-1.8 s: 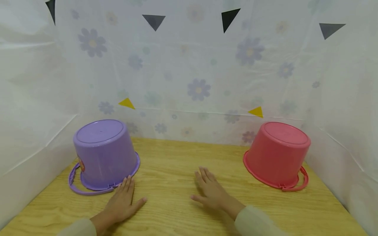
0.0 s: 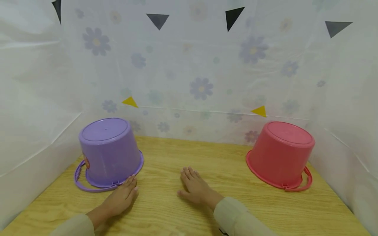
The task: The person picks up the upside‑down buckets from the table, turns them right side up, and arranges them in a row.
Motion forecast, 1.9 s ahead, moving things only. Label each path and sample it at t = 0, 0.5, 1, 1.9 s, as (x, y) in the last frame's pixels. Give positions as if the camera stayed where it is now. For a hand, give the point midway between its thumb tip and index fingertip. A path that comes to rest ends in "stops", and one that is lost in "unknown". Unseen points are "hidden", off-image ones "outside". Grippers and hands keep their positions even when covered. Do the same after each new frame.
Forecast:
purple plastic bucket: (110, 153) (113, 154) (116, 154) (122, 153)
left hand: (138, 183) (139, 184) (141, 186) (146, 188)

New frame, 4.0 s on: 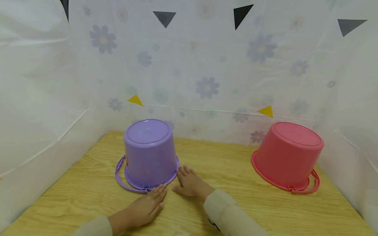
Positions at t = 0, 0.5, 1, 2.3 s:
purple plastic bucket: (150, 155) (152, 154) (157, 150) (163, 151)
left hand: (168, 198) (167, 198) (165, 194) (158, 192)

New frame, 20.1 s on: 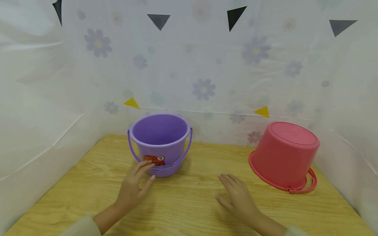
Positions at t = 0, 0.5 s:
left hand: (156, 170) (170, 180)
right hand: (217, 185) (236, 191)

